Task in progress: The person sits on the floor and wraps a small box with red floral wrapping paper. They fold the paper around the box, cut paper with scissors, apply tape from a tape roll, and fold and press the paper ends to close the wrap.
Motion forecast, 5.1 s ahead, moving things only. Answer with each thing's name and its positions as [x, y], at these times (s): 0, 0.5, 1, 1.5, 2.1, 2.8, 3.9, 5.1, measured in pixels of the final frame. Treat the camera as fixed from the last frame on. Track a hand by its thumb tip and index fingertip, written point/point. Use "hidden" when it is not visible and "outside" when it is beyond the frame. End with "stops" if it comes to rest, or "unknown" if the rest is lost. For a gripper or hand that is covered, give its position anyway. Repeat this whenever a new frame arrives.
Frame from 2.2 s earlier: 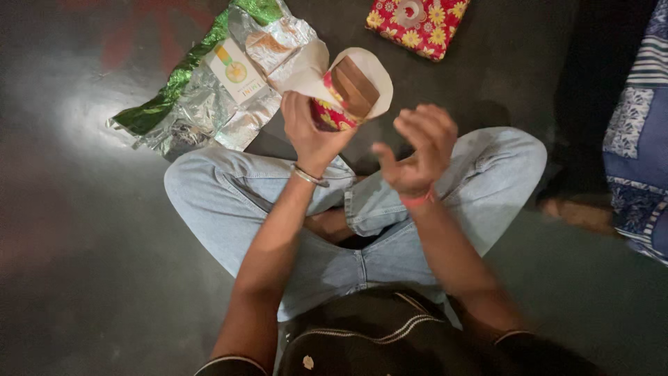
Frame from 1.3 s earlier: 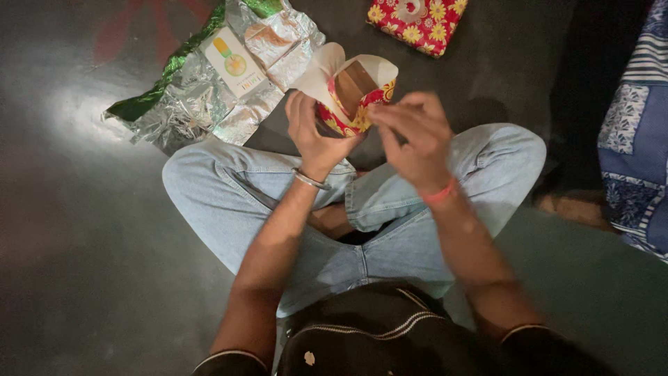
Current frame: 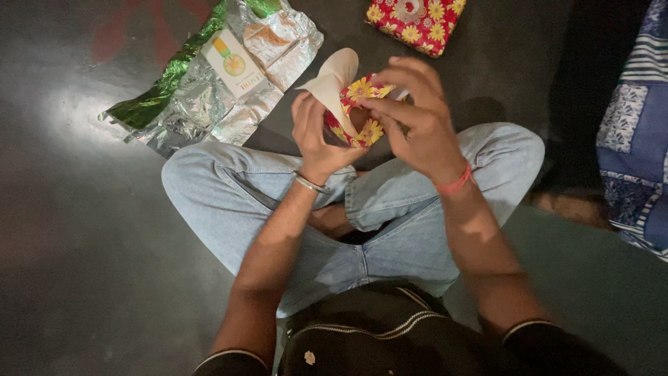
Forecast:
red floral wrapping paper sheet: [344, 104] [344, 103] [341, 101] [344, 99] [351, 97] [389, 91] [416, 120] [365, 91]
small brown box: [355, 113] [355, 112] [354, 108] [367, 105] [381, 104] hidden hidden hidden
left hand: [369, 132]/[332, 94] [368, 130]/[333, 93] [366, 126]/[331, 94] [370, 128]/[329, 91] [360, 128]/[332, 98] [359, 120]/[291, 84] [389, 149]/[387, 135] [336, 109]/[335, 90]
right hand: [380, 112]/[362, 101] [387, 114]/[361, 101] [370, 110]/[372, 74] [411, 97]/[441, 69] [349, 139]/[408, 87] [424, 96]/[411, 74] [411, 104]/[395, 89] [364, 99]/[362, 82]

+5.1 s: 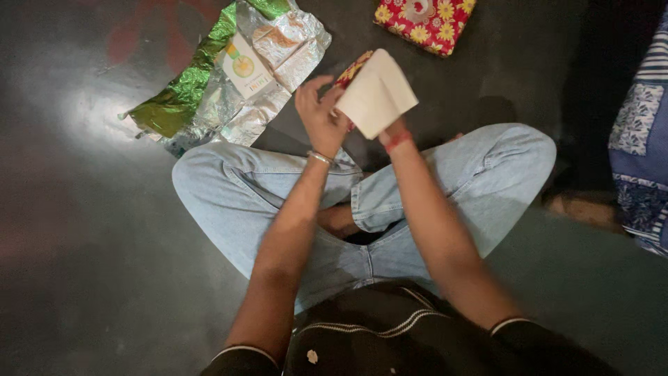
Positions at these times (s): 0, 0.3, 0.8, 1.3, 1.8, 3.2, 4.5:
red floral wrapping paper sheet: [371, 92] [402, 118] [402, 127] [407, 128] [464, 158] [462, 132] [371, 133]
small brown box: hidden [348, 73] [348, 73] [348, 73] [342, 68] [207, 39] [207, 39]
left hand: [341, 109]/[340, 91] [360, 124]/[370, 114] [376, 139]/[379, 129] [379, 154]/[376, 129] [346, 99]/[349, 46] [311, 52]/[281, 25] [336, 92]/[328, 71]
right hand: [369, 100]/[368, 83] [419, 95]/[421, 68] [414, 128]/[404, 117] [430, 128]/[408, 115] [491, 144]/[461, 134] [491, 130]/[477, 105] [363, 104]/[373, 99]

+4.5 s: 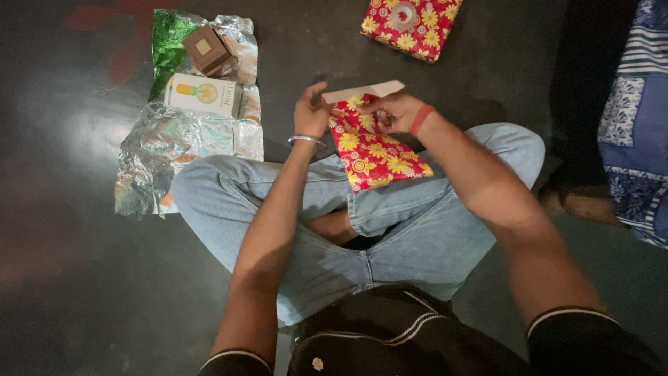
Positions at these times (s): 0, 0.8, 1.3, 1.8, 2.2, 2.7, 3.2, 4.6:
red floral wrapping paper sheet: [371, 138] [395, 168] [365, 166] [358, 144] [364, 146] [353, 157] [356, 137] [345, 114]
left hand: [334, 98]/[326, 79] [359, 147]/[386, 112] [332, 110]/[341, 91] [328, 97]/[320, 86] [325, 90]/[326, 87] [307, 87]/[321, 87] [321, 76]/[319, 68] [304, 80]/[296, 73]
right hand: [361, 110]/[371, 105] [377, 120]/[358, 131] [370, 97]/[350, 100] [364, 96]/[363, 83] [373, 88]/[370, 78] [396, 82]/[374, 87] [366, 74]/[371, 51] [332, 122]/[334, 100]

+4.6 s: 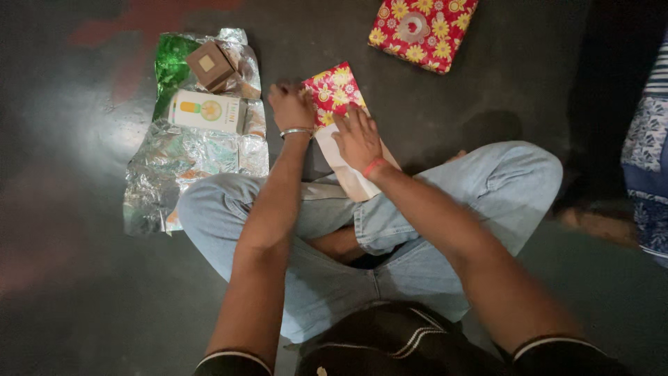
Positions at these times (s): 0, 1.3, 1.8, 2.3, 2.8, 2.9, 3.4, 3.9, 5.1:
white box with fan picture: [208, 111] [208, 111] [208, 111] [208, 111] [208, 111] [208, 111] [208, 111] [208, 111] [164, 125]
left hand: [306, 95]/[299, 88] [335, 103]/[338, 74] [343, 93]/[335, 61] [328, 76]/[307, 44] [334, 123]/[321, 84] [335, 126]/[320, 85] [335, 125]/[303, 85] [334, 124]/[322, 90] [197, 141]/[151, 93]
right hand: [334, 136]/[336, 115] [339, 125]/[340, 111] [342, 126]/[338, 113] [342, 125]/[339, 116] [342, 113]/[335, 88] [343, 113]/[332, 82] [344, 112]/[332, 70] [344, 110]/[340, 60] [334, 125]/[327, 90]

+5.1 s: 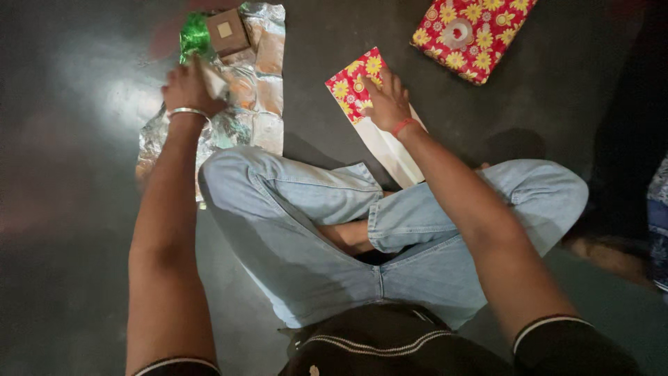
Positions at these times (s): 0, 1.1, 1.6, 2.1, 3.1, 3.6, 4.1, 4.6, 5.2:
red floral wrapping paper sheet: [378, 117] [383, 115] [386, 115] [406, 107] [424, 109] [423, 110] [421, 108] stops
green and silver foil sheet: [224, 104] [207, 101] [185, 116] [180, 110] stops
white box with fan picture: [207, 81] [165, 119] stops
green-handled scissors: hidden hidden [214, 99] [247, 99] [315, 99] [321, 104] [321, 94] [324, 97] [322, 83]
left hand: [228, 107]/[194, 53] [252, 136]/[280, 123] [204, 103]/[188, 94] [229, 112]/[230, 97] [330, 111]/[323, 92] [337, 117]/[335, 92] [341, 113]/[343, 76] [339, 114]/[352, 83] [338, 103]/[352, 73]
right hand: [363, 115]/[363, 79] [369, 112]/[367, 76] [372, 111]/[365, 77] [386, 111]/[363, 90] [357, 108]/[363, 79] [350, 127]/[357, 81] [351, 128]/[361, 74] [343, 124]/[359, 69] [344, 127]/[363, 64]

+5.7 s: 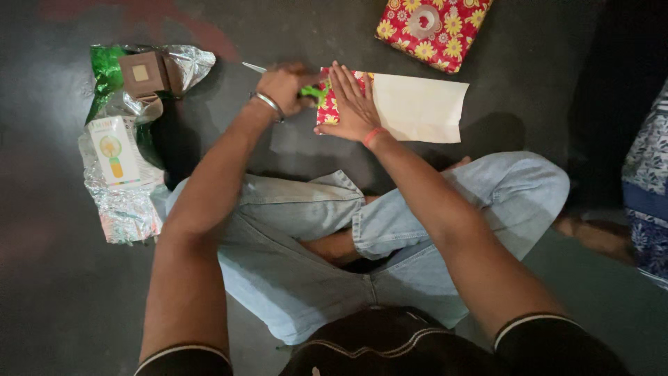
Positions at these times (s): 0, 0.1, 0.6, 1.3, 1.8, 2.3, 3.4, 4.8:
green-handled scissors: [292, 86] [294, 88] [295, 49] [293, 87] [293, 97] [295, 115] [287, 127] [269, 122]
left hand: [311, 103]/[325, 74] [311, 109]/[325, 81] [313, 67]/[326, 40] [307, 86]/[309, 67] [311, 101]/[312, 86] [309, 118]/[312, 105] [301, 134]/[305, 121] [341, 114]/[315, 94]
right hand: [317, 135]/[335, 68] [317, 135]/[335, 69] [318, 134]/[331, 73] [323, 131]/[327, 74] [327, 142]/[326, 74] [333, 145]/[325, 74] [332, 142]/[327, 73] [357, 93]/[352, 85]

